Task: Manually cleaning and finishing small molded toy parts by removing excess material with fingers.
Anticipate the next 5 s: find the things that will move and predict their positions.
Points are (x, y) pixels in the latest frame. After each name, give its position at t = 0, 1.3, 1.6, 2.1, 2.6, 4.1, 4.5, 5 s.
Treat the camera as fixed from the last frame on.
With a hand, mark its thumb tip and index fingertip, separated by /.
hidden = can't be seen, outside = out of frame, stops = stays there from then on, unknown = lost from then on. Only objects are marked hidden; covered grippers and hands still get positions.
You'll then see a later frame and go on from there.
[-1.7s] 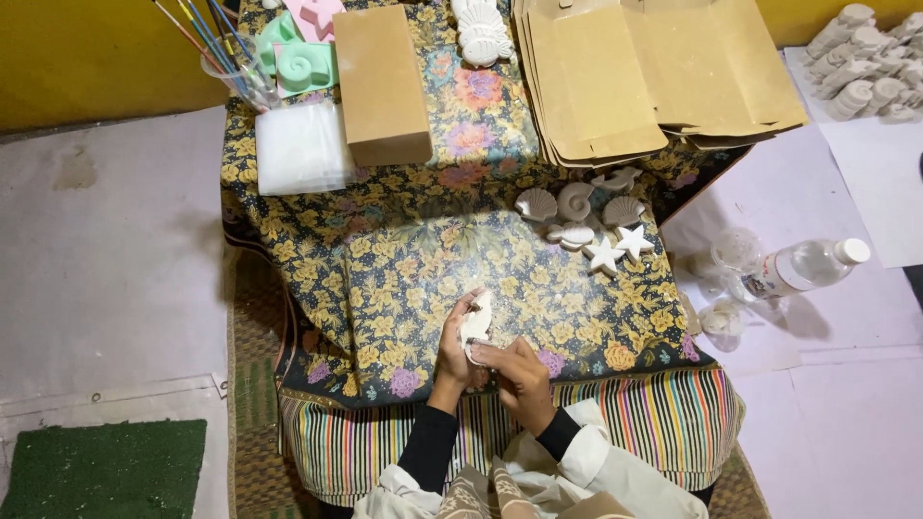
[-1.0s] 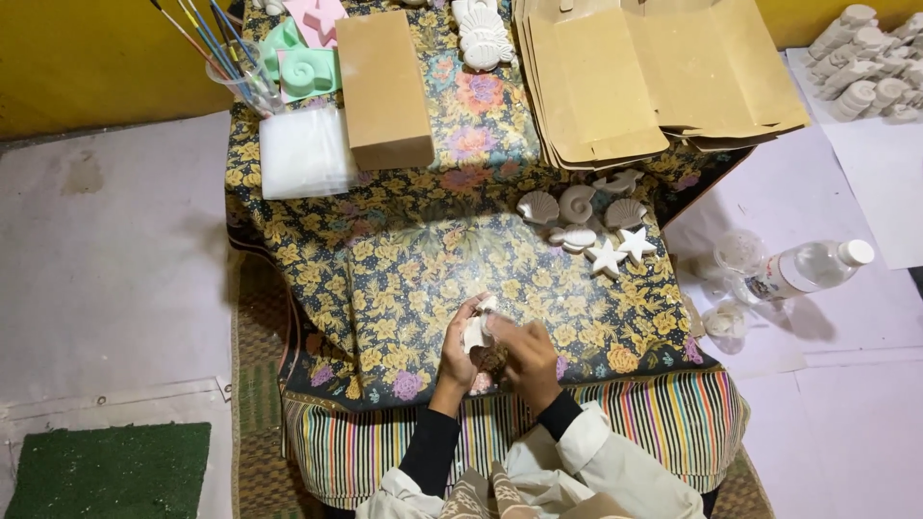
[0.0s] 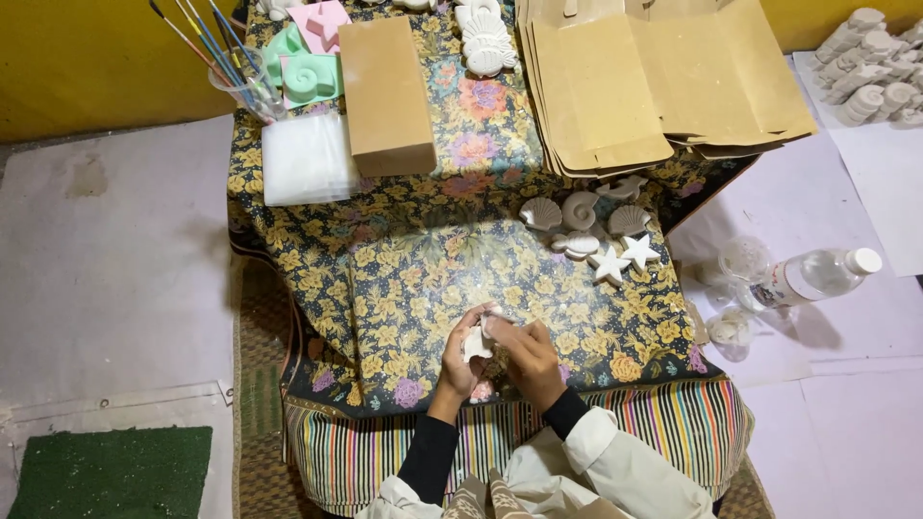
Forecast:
small folded sandpaper piece: (487, 323) (517, 297) (492, 316) (504, 299) (469, 339) (470, 339) (489, 320) (472, 344)
right hand: (512, 335)/(485, 329) (537, 312)/(519, 297) (520, 334)/(496, 320) (525, 321)/(502, 303) (492, 352)/(468, 344) (488, 352)/(467, 346) (492, 342)/(476, 331) (477, 362)/(460, 352)

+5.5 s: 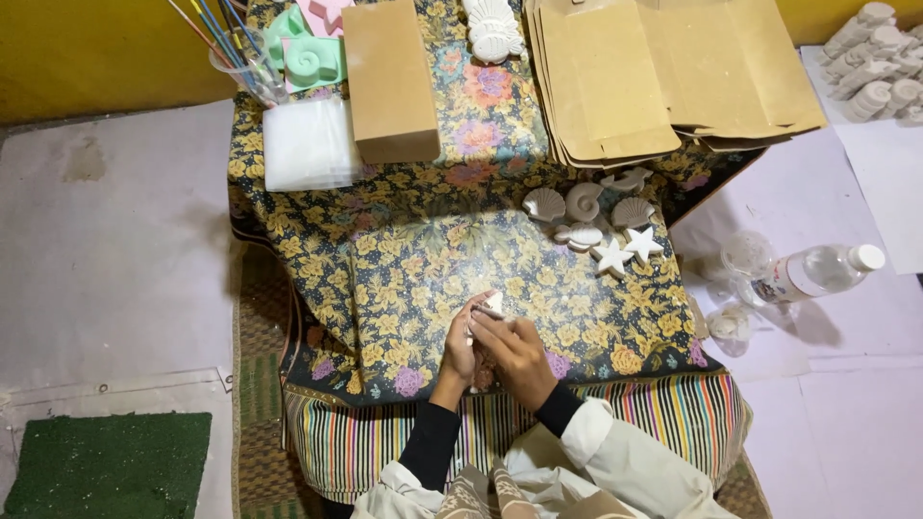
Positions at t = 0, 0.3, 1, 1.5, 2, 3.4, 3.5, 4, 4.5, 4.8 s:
small folded sandpaper piece: (486, 313) (484, 325) (545, 317) (522, 319) (490, 324) (478, 332) (481, 326) (478, 331) (486, 322) (486, 325)
left hand: (471, 312)/(497, 287) (471, 312)/(497, 288) (468, 310)/(480, 282) (455, 306)/(469, 284) (455, 310)/(467, 288) (456, 311)/(474, 314) (462, 309)/(479, 316) (465, 310)/(473, 298) (456, 309)/(479, 308) (457, 310)/(479, 310)
right hand: (484, 336)/(468, 323) (485, 346)/(469, 337) (560, 317)/(545, 304) (524, 326)/(523, 324) (501, 346)/(487, 325) (488, 346)/(471, 339) (493, 339)/(477, 335) (491, 347)/(472, 339) (499, 347)/(483, 323) (498, 347)/(482, 326)

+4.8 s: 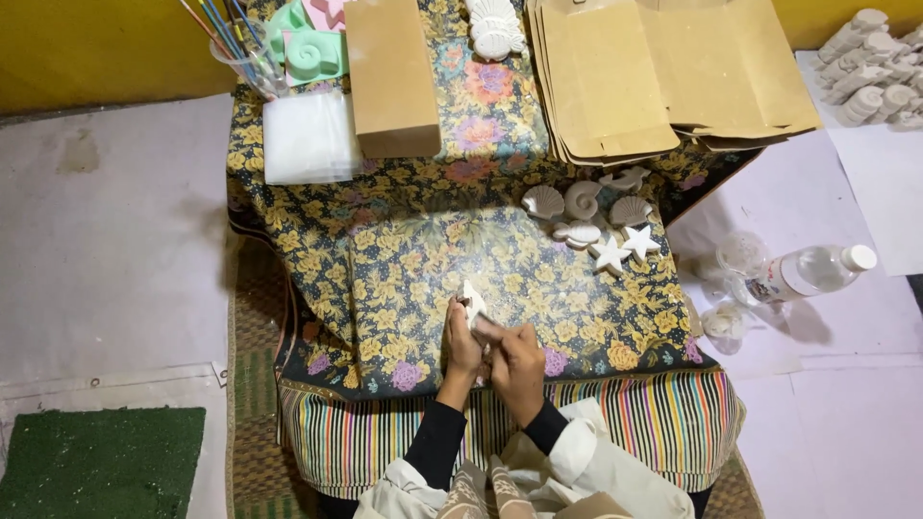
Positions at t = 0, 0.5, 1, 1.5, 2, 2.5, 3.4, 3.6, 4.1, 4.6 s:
small folded sandpaper piece: (486, 321) (479, 331) (485, 328) (480, 319) (477, 320) (477, 319) (511, 337) (492, 328) (483, 323) (480, 330)
left hand: (456, 307)/(478, 307) (455, 308)/(475, 307) (465, 311)/(475, 312) (458, 307)/(476, 305) (456, 307)/(473, 309) (457, 307)/(475, 309) (456, 305)/(476, 298) (458, 307)/(478, 305) (463, 312)/(472, 326) (459, 309)/(477, 311)
right hand: (498, 344)/(482, 323) (490, 356)/(475, 331) (495, 353)/(480, 327) (493, 346)/(477, 320) (488, 348)/(473, 322) (487, 343)/(472, 319) (520, 361)/(509, 338) (503, 354)/(488, 329) (488, 350)/(477, 325) (491, 358)/(477, 330)

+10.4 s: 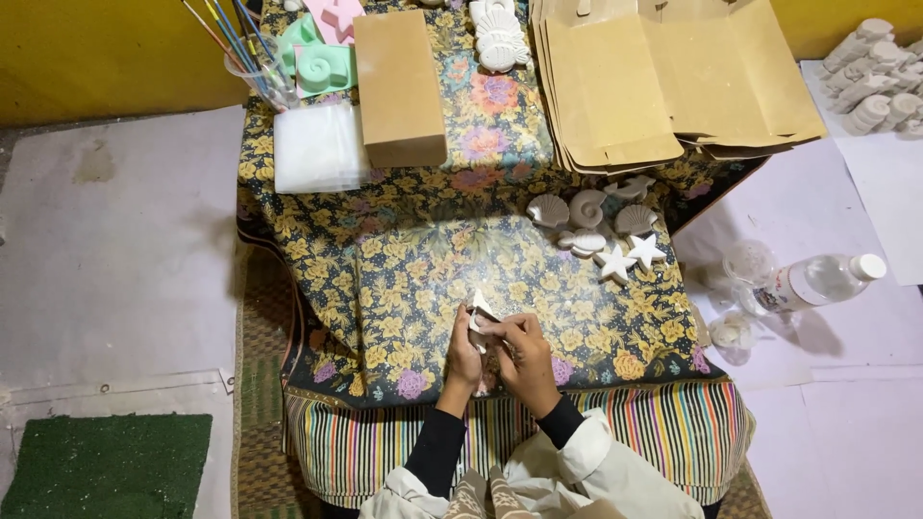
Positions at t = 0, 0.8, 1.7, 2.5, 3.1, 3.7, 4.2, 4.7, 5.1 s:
small folded sandpaper piece: (483, 319) (482, 339) (486, 335) (484, 332) (488, 343) (489, 337) (493, 347) (484, 329) (491, 346)
left hand: (470, 314)/(488, 297) (470, 320)/(486, 314) (479, 321)/(479, 307) (467, 318)/(485, 325) (466, 319)/(478, 306) (488, 326)/(483, 313) (465, 317)/(480, 309) (467, 317)/(488, 307) (462, 316)/(480, 299)
right hand: (492, 337)/(484, 333) (498, 361)/(480, 342) (498, 366)/(482, 342) (500, 360)/(482, 339) (501, 375)/(483, 349) (504, 365)/(488, 343) (503, 375)/(489, 358) (498, 354)/(485, 334) (498, 376)/(480, 352)

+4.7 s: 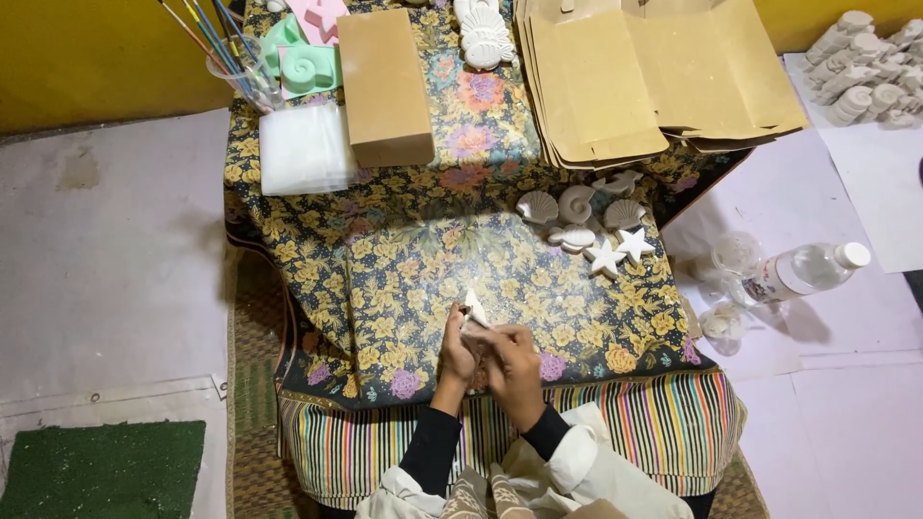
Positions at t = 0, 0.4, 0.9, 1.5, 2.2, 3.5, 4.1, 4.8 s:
small folded sandpaper piece: (475, 326) (482, 343) (479, 335) (481, 339) (477, 310) (494, 325) (491, 333) (537, 311)
left hand: (458, 315)/(479, 304) (453, 314)/(471, 296) (459, 318)/(476, 298) (455, 311)/(470, 292) (458, 317)/(460, 297) (459, 316)/(481, 309) (454, 313)/(476, 310) (455, 306)/(473, 298)
right hand: (489, 350)/(476, 331) (489, 373)/(471, 349) (483, 363)/(469, 341) (484, 369)/(467, 345) (482, 337)/(470, 312) (503, 353)/(485, 328) (493, 360)/(480, 335) (550, 320)/(547, 311)

